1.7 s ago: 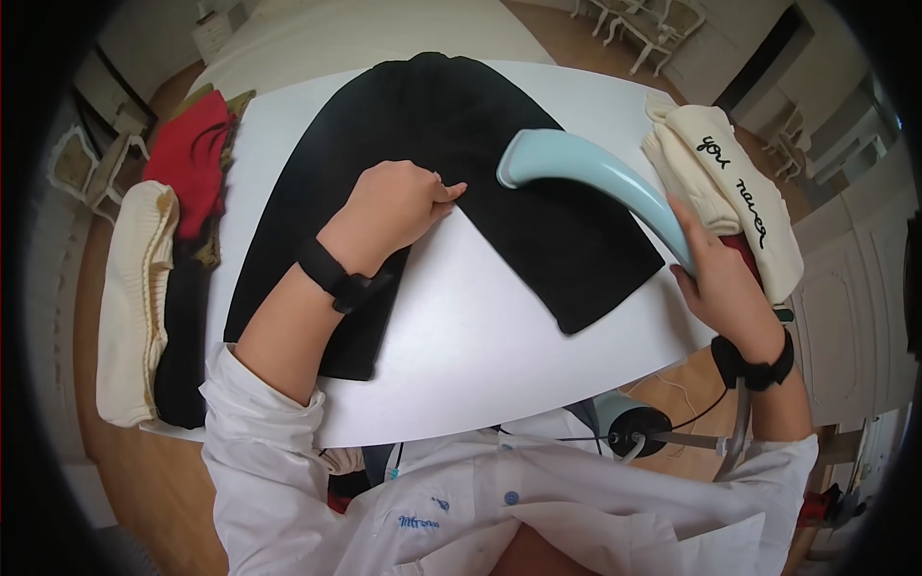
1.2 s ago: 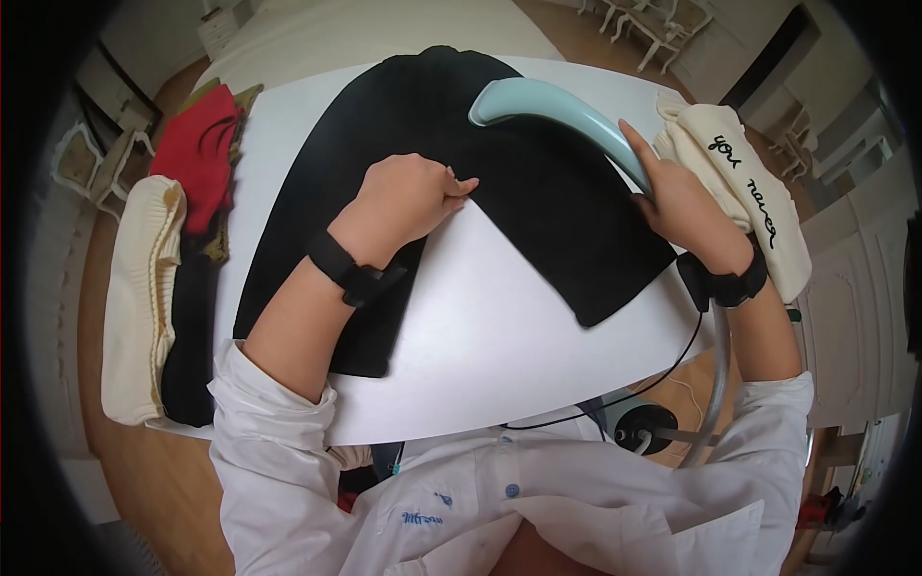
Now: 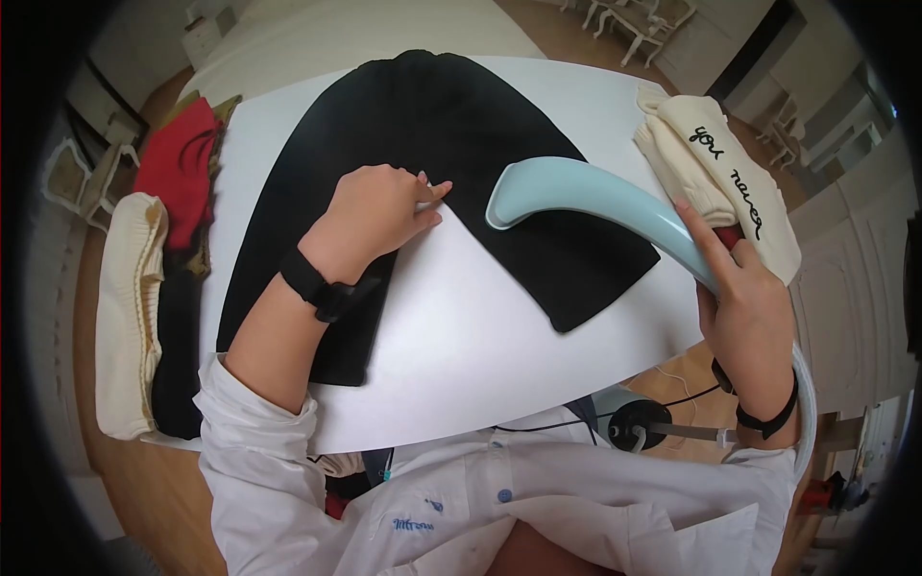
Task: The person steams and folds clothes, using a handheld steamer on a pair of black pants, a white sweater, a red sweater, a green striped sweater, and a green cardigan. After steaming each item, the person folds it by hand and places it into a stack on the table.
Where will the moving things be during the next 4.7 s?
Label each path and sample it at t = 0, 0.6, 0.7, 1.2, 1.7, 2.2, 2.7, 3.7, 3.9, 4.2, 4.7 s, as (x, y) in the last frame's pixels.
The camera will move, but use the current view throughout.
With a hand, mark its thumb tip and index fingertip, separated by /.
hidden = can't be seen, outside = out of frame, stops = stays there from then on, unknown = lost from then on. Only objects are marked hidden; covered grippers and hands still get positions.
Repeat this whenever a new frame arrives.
light blue handheld steamer: (612, 197) (634, 169) (611, 141) (637, 151) (712, 249) (601, 149) (649, 216) (705, 265) (667, 306) (704, 265) (626, 310)
right hand: (718, 276)/(686, 210) (726, 232)/(698, 167) (706, 198)/(671, 139) (728, 204)/(692, 149) (797, 316)/(777, 248) (695, 207)/(657, 139) (738, 281)/(716, 212) (790, 343)/(776, 268) (775, 359)/(762, 292) (787, 345)/(777, 271) (751, 346)/(726, 284)

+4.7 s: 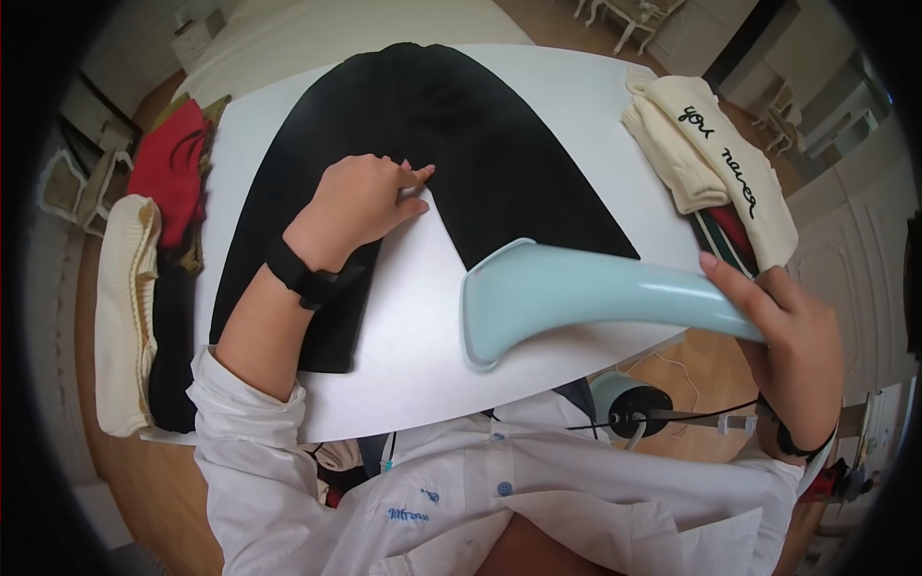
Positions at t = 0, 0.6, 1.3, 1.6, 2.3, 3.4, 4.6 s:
light blue handheld steamer: (612, 288) (621, 216) (381, 136) (306, 285) (277, 273) (338, 96) (368, 300)
left hand: (413, 206)/(422, 176) (341, 235)/(357, 177) (249, 235)/(254, 191) (245, 200)/(249, 201) (196, 179)/(201, 172) (184, 193)/(184, 187) (193, 200)/(192, 195)
right hand: (746, 324)/(716, 257) (749, 281)/(719, 206) (527, 158)/(426, 102) (466, 252)/(346, 210) (407, 235)/(301, 203) (432, 132)/(381, 86) (537, 259)/(415, 253)

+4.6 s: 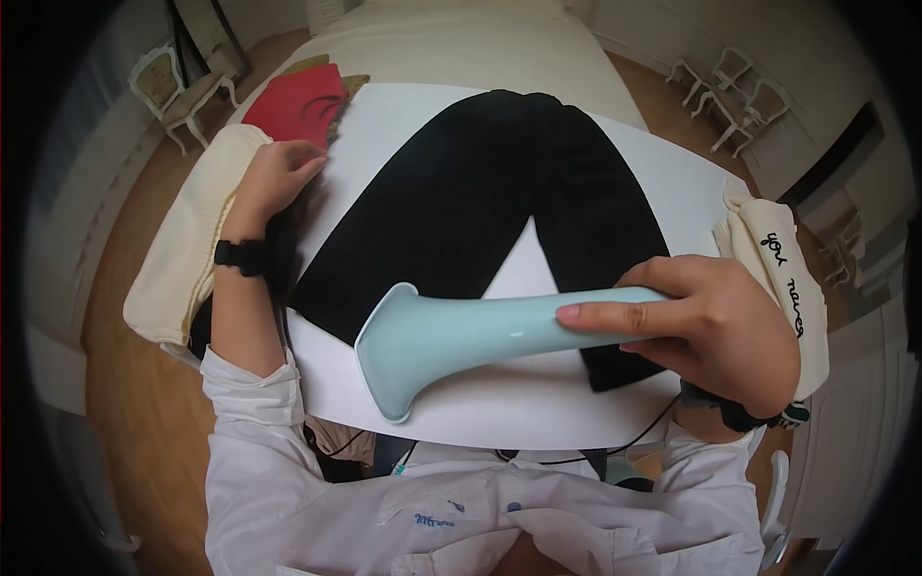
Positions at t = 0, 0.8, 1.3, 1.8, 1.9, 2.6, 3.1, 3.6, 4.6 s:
light blue handheld steamer: (507, 327) (586, 130) (558, 124) (632, 154) (620, 140) (617, 132) (679, 97) (680, 138) (741, 158)
black pants: (527, 177) (527, 177) (527, 177) (527, 177) (527, 177) (527, 177) (527, 177) (527, 177) (536, 247)
left hand: (322, 161)/(319, 155) (365, 218)/(381, 192) (357, 217)/(379, 197) (356, 218)/(377, 197) (357, 218)/(378, 196) (359, 218)/(378, 195) (357, 217)/(376, 195) (358, 217)/(377, 195) (478, 128)/(466, 104)
right hand: (644, 337)/(575, 306) (639, 196)/(626, 144) (608, 191)/(587, 145) (684, 211)/(665, 156) (667, 201)/(654, 148) (649, 191)/(639, 140) (691, 151)/(706, 120) (692, 179)/(702, 156) (572, 151)/(583, 131)

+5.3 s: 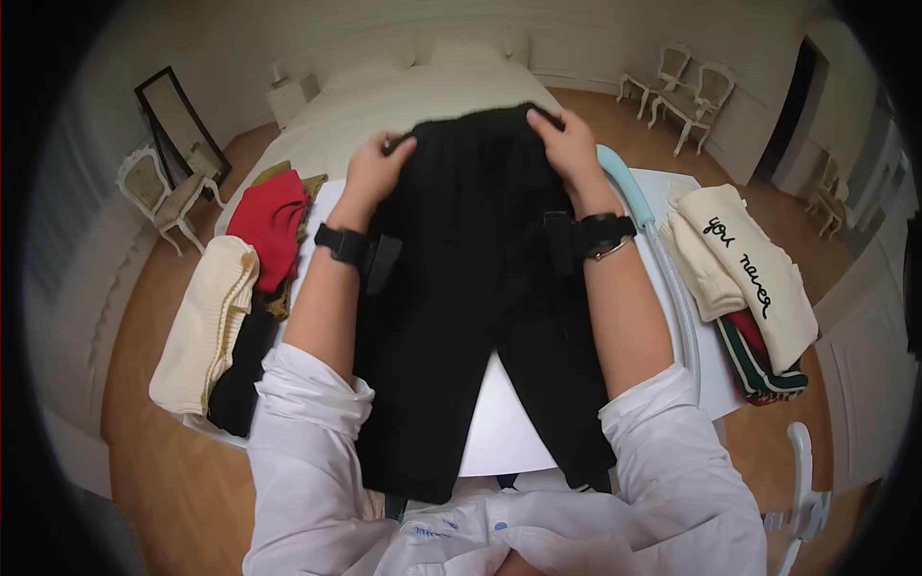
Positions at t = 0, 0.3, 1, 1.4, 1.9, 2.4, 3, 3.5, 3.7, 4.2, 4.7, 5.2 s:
black pants: (487, 281) (451, 97) (485, 230) (501, 266) (480, 241) (502, 241) (584, 231) (587, 221) (587, 213) (532, 137) (523, 166) (518, 165)
left hand: (411, 139)/(395, 137) outside (412, 146)/(406, 121) (483, 222)/(493, 189) (508, 180)/(496, 140) (507, 190)/(472, 135) (491, 235)/(493, 204) (432, 250)/(426, 243) (412, 244)/(402, 226) (331, 147)/(312, 131) (292, 129)/(276, 110) (276, 114)/(270, 114)
right hand: (524, 112)/(535, 115) outside (592, 166)/(586, 142) (591, 193)/(548, 169) (524, 189)/(538, 104) (538, 176)/(544, 116) (715, 119)/(705, 101) (783, 119)/(767, 95) (786, 118)/(774, 94) (743, 113)/(755, 93) (789, 130)/(791, 120) (821, 125)/(794, 119)

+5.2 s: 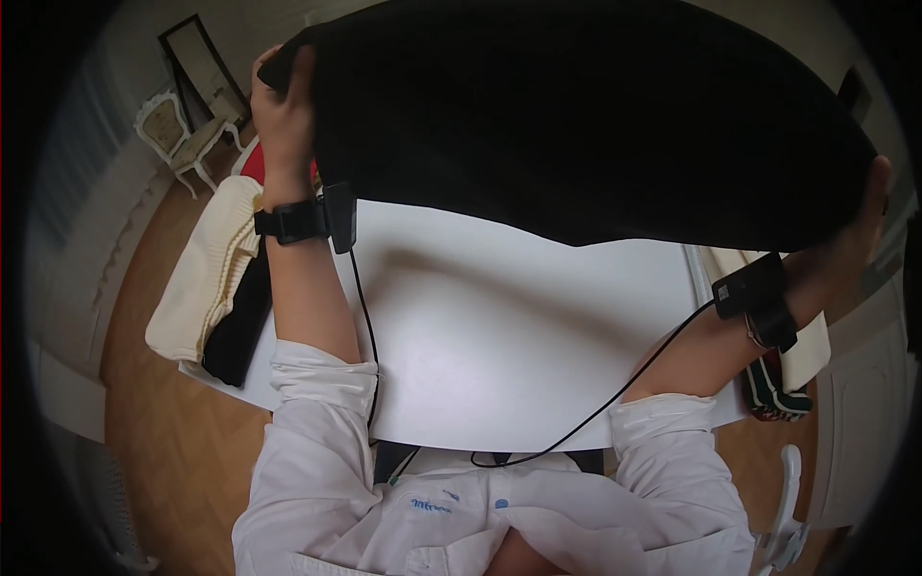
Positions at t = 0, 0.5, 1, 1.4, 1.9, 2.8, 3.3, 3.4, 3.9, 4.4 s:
black pants: (576, 122) (558, 167) (560, 217) (559, 220) (508, 225) (505, 197) (506, 211) (505, 208) (505, 203) (513, 206)
left hand: (306, 46)/(299, 48) (382, 101)/(370, 102) (444, 192)/(441, 153) (461, 191)/(462, 198) (490, 162)/(491, 170) (463, 153)/(445, 136) (491, 178)/(497, 170) (485, 172)/(492, 167) (475, 165)/(432, 158) (476, 163)/(441, 171)
right hand: (877, 155)/(849, 141) (733, 99)/(763, 118) (684, 138)/(711, 118) (627, 104)/(665, 77) (502, 141)/(520, 126) (527, 123)/(527, 111) (528, 197)/(519, 167) (538, 194)/(526, 164) (609, 155)/(594, 154) (605, 158)/(594, 158)

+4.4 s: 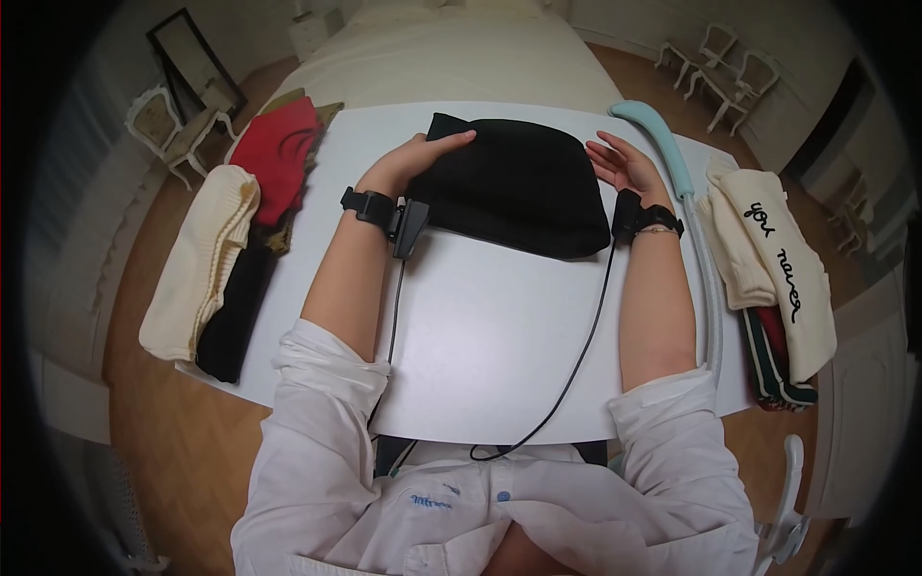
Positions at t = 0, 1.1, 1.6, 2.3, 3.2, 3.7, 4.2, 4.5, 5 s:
black pants: (511, 184) (321, 43) (284, 107) (268, 117) stops
left hand: (471, 139)/(434, 149) (260, 44)/(218, 73) (237, 100)/(200, 124) (227, 134)/(224, 146) (246, 142)/(244, 115) (251, 136)/(249, 121) (258, 143)/(261, 125) (253, 143)/(256, 128) (389, 139)/(389, 113)

